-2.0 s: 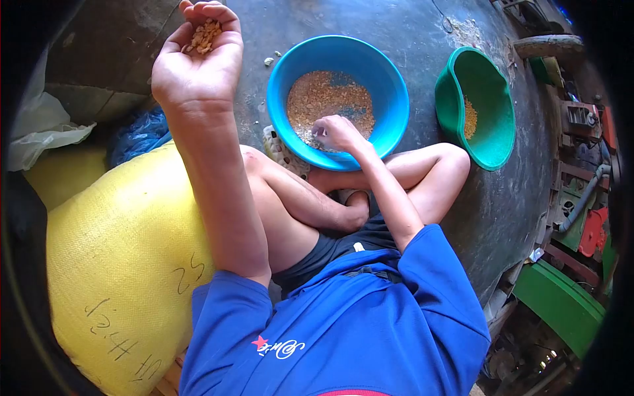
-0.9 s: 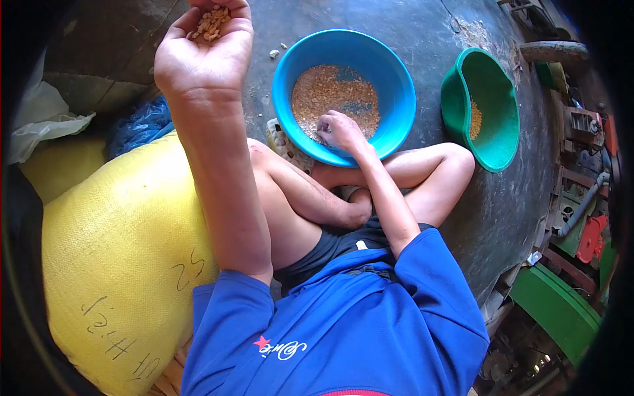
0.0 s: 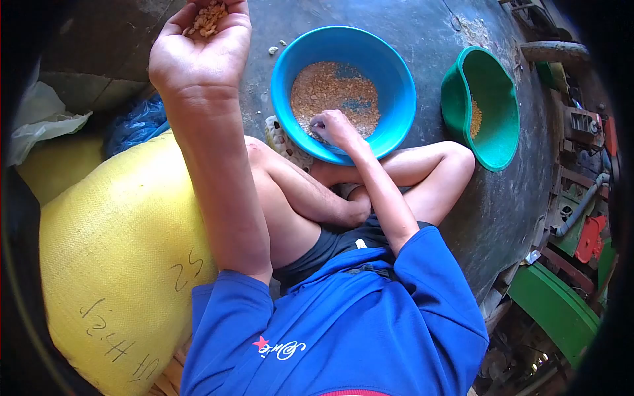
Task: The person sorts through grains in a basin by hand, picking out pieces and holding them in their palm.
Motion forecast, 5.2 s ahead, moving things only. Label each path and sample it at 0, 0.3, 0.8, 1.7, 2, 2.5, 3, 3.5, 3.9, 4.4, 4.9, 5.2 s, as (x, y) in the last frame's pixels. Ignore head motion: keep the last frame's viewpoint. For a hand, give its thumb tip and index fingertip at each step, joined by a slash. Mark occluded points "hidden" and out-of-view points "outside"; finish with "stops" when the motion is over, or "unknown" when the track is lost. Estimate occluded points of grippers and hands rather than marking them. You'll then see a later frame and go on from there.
handful of yellow corn kernels: (206, 20) (205, 20) (205, 20) (208, 20) (209, 20) (204, 23) (200, 25) stops
right hand: (315, 128)/(314, 125) (317, 118)/(314, 119) (316, 134)/(312, 129) (322, 136)/(316, 133) (320, 137)/(318, 134) (314, 109)/(324, 122) (303, 112)/(300, 107) (302, 115)/(308, 111) (304, 106)/(302, 107) (307, 102)/(303, 105) (302, 115)/(298, 110) (301, 116)/(298, 110)

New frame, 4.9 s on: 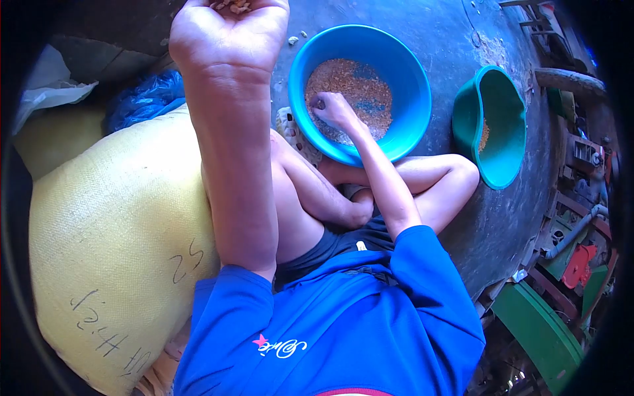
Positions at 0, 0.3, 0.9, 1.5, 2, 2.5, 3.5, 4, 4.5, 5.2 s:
right hand: (315, 110)/(312, 104) (315, 111)/(312, 104) (313, 105)/(314, 103) (355, 98)/(360, 111) (333, 129)/(332, 123) (372, 94)/(372, 107) (342, 74)/(341, 75) (360, 65)/(353, 68) (338, 73)/(344, 70) (365, 75)/(356, 75)

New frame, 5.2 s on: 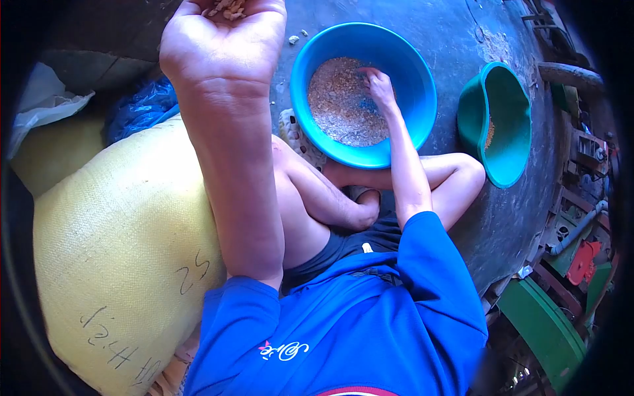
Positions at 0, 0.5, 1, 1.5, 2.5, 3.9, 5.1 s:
right hand: (369, 74)/(360, 74) (356, 91)/(357, 85) (359, 91)/(359, 88) (380, 124)/(383, 123) (344, 113)/(340, 108) (342, 97)/(337, 101) (336, 116)/(336, 109)

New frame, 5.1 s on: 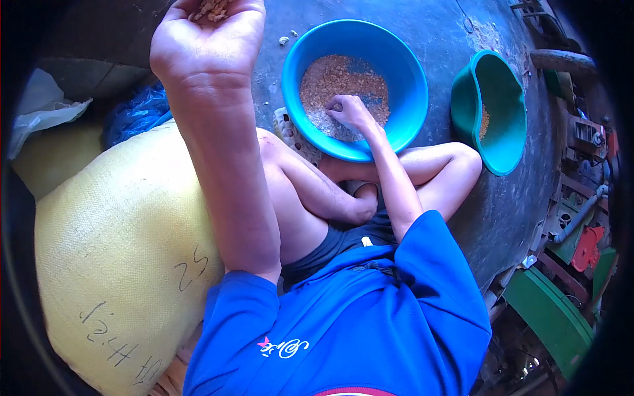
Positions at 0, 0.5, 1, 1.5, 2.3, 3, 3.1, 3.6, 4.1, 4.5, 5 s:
handful of yellow corn kernels: (211, 10) (210, 10) (210, 12) (212, 10) (225, 4) (274, 5) (320, 9) (434, 119) (420, 142) (414, 149) (452, 150)
left hand: outside outside outside outside outside outside outside (450, 97)/(466, 113) (485, 149)/(491, 114) (499, 216)/(507, 158) (483, 228)/(512, 188)
right hand: (329, 112)/(329, 106) (333, 96)/(338, 108) (330, 119)/(347, 126) (333, 133)/(329, 126) (330, 133)/(327, 128) (359, 97)/(356, 110) (371, 102)/(365, 110) (442, 131)/(435, 110) (434, 134)/(427, 118) (428, 138)/(420, 128) (469, 147)/(467, 145)

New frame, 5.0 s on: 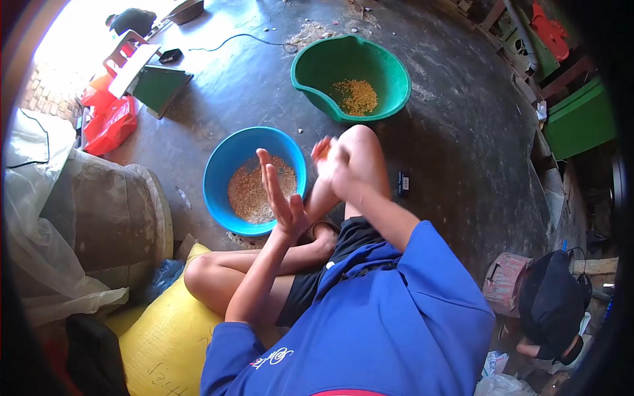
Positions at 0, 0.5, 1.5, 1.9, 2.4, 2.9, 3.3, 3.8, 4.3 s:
left hand: (297, 194)/(267, 161) (264, 169)/(242, 157) (282, 195)/(267, 192) (289, 199)/(282, 200) (268, 187)/(271, 197) (263, 188)/(274, 190) (269, 195)/(267, 192) (291, 199)/(287, 199) (287, 195)/(282, 202)
right hand: (334, 134)/(326, 137) (446, 115)/(453, 114) (478, 253)/(479, 250) (491, 246)/(489, 242) (498, 263)/(496, 260) (496, 297)/(496, 292) (497, 306)/(498, 301) (506, 295)/(506, 290) (514, 260)/(513, 254)

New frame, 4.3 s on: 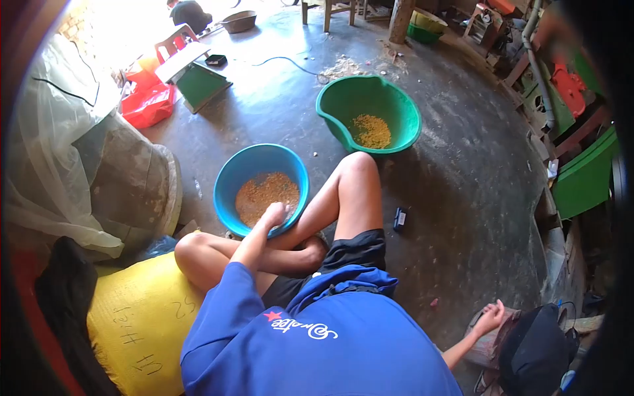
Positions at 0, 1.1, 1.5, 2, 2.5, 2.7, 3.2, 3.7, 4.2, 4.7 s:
handful of pale crushed grain and chaff: hidden (257, 206) (249, 198) (257, 198) (260, 199) (262, 200) (263, 201) (262, 201) (262, 203) (272, 205)
left hand: (290, 206)/(284, 212) (238, 204)/(247, 187) (225, 207)/(239, 184) (234, 208)/(249, 184) (235, 205)/(249, 184) (239, 202)/(253, 184) (241, 204)/(252, 187) (242, 202)/(253, 186) (242, 203)/(252, 187) (256, 201)/(263, 193)
right hand: (497, 305)/(498, 299) (257, 192)/(252, 191) (261, 212)/(248, 206) (264, 197)/(254, 187) (266, 189)/(260, 186) (267, 189)/(263, 185) (267, 194)/(264, 191) (268, 203)/(265, 200) (267, 199)/(267, 196) (319, 126)/(310, 125)

